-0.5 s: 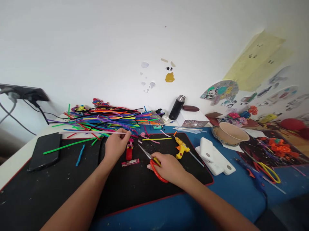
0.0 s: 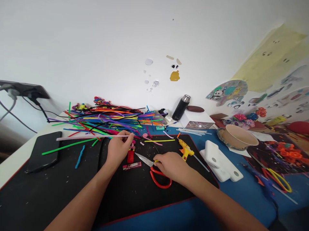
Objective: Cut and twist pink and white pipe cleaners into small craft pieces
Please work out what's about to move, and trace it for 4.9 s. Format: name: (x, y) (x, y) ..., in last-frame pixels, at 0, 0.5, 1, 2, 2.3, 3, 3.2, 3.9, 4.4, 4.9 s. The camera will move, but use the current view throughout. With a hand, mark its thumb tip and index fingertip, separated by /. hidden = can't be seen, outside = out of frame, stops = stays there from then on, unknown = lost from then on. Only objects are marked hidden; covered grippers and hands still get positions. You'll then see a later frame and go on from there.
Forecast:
long pale pink pipe cleaner: (93, 137) (91, 142) (89, 141) (96, 144) (100, 153) (105, 152) (101, 154) (100, 155) (99, 155) (97, 160)
short pale pink pipe cleaner piece: (142, 143) (142, 143) (141, 143) (144, 136) (147, 138) (145, 143) (144, 142) (145, 141) (144, 143) (143, 143)
left hand: (133, 133)/(131, 140) (134, 134)/(132, 141) (133, 134)/(132, 140) (139, 135)/(140, 137) (145, 139)/(146, 140) (146, 140)/(144, 141) (145, 140)/(143, 141) (144, 139)/(143, 141) (146, 140)/(141, 144) (144, 138)/(140, 142)
right hand: (156, 164)/(156, 164) (147, 147)/(146, 147) (143, 144)/(143, 143) (144, 138)/(145, 141) (147, 139)/(147, 143) (146, 141)/(145, 146) (146, 140)/(145, 145) (146, 141)/(147, 145) (143, 143)/(145, 146) (145, 141)/(144, 146)

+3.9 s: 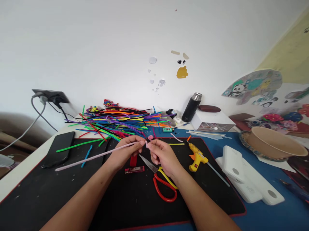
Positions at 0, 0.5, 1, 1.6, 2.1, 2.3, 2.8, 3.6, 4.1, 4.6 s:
long pale pink pipe cleaner: (99, 156) (98, 156) (96, 161) (98, 149) (107, 148) (108, 148) (110, 146) (90, 144) (96, 141) (95, 141)
short pale pink pipe cleaner piece: (146, 143) (146, 145) (145, 145) (145, 141) (145, 144) (145, 145) (145, 147) (149, 149) (150, 153) (151, 153)
left hand: (146, 141)/(146, 143) (147, 142)/(144, 146) (146, 140)/(143, 144) (145, 139)/(143, 145) (146, 142)/(148, 143) (145, 142)/(148, 144) (146, 142)/(147, 146) (130, 130)/(137, 129) (133, 133)/(136, 130) (134, 134)/(136, 131)
right hand: (147, 143)/(149, 148) (144, 145)/(148, 149) (146, 144)/(147, 149) (146, 144)/(148, 149) (146, 145)/(147, 151) (145, 146)/(145, 152) (144, 146)/(146, 153) (149, 151)/(152, 156) (152, 154)/(152, 158) (154, 153)/(155, 157)

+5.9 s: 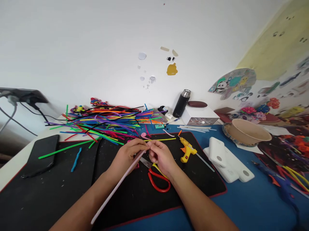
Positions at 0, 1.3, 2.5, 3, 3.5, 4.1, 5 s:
scissors with red and yellow handles: (152, 169) (152, 169) (153, 175) (115, 177) stops
long pale pink pipe cleaner: (121, 181) (156, 189) (186, 194) (175, 196) (165, 189) (161, 185) (165, 179)
left hand: (145, 149)/(151, 150) (142, 146)/(144, 148) (169, 194)/(167, 190) (123, 194)/(123, 197) (130, 173)/(136, 174) (141, 156)/(141, 159) (145, 149)/(146, 151)
right hand: (148, 142)/(148, 146) (144, 152)/(148, 160) (169, 157)/(168, 164) (155, 161)/(157, 169) (147, 160)/(148, 167) (141, 158)/(145, 165) (152, 153)/(153, 159)

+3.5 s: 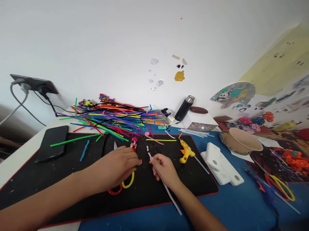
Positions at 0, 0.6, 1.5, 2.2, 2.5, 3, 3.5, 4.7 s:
long pale pink pipe cleaner: (165, 184) (162, 180) (165, 175) (164, 173) (160, 170) (161, 171) stops
short pale pink pipe cleaner piece: (147, 148) hidden hidden (151, 139) (151, 142) stops
left hand: (136, 167)/(140, 168) (144, 154)/(144, 156) (148, 147)/(148, 149) (153, 140)/(150, 141) (154, 143)/(151, 145) stops
right hand: (150, 157)/(150, 163) (145, 155)/(148, 162) (155, 151)/(155, 157) (157, 148)/(155, 153) (155, 145)/(152, 151) (154, 147)/(151, 153) stops

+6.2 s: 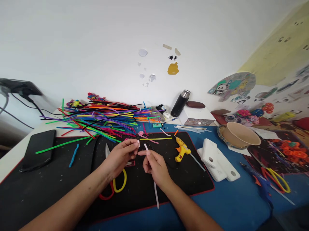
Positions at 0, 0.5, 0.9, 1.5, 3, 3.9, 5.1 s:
short pale pink pipe cleaner piece: (139, 143) (139, 147) (138, 148) (138, 146) (141, 150) (139, 153) (139, 155)
left hand: (141, 143)/(139, 145) (141, 144)/(139, 144) (139, 144)/(138, 144) (140, 147)/(138, 147) (143, 148)/(141, 149) (144, 151)/(141, 153) (143, 152)/(142, 151)
right hand: (147, 150)/(138, 154) (141, 153)/(138, 163) (141, 153)/(138, 157) (141, 152)/(137, 156) (140, 152)/(138, 158) (139, 155)/(135, 162) (139, 156)/(136, 163)

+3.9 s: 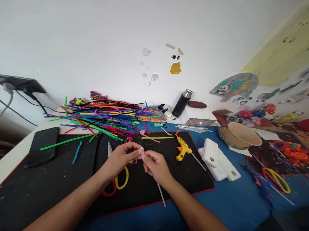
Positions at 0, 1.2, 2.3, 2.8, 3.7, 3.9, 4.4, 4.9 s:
long pale pink pipe cleaner: (155, 178) (156, 179) (155, 179) (155, 179) (156, 180) (158, 181) (159, 179) (150, 171)
short pale pink pipe cleaner piece: (141, 151) (141, 153) (141, 154) (141, 154) (141, 151) (137, 145) hidden hidden
left hand: (146, 150)/(144, 151) (145, 151)/(144, 149) (145, 149)/(143, 151) (145, 150)/(142, 152) (144, 148)/(143, 147) (140, 143)/(140, 142) (145, 147)/(150, 144) (141, 142)/(142, 143)
right hand: (141, 153)/(137, 160) (141, 154)/(138, 161) (141, 154)/(141, 157) (140, 154)/(141, 159) (143, 155)/(144, 157) (146, 154)/(146, 157) (148, 152)/(148, 155) (141, 143)/(142, 148)

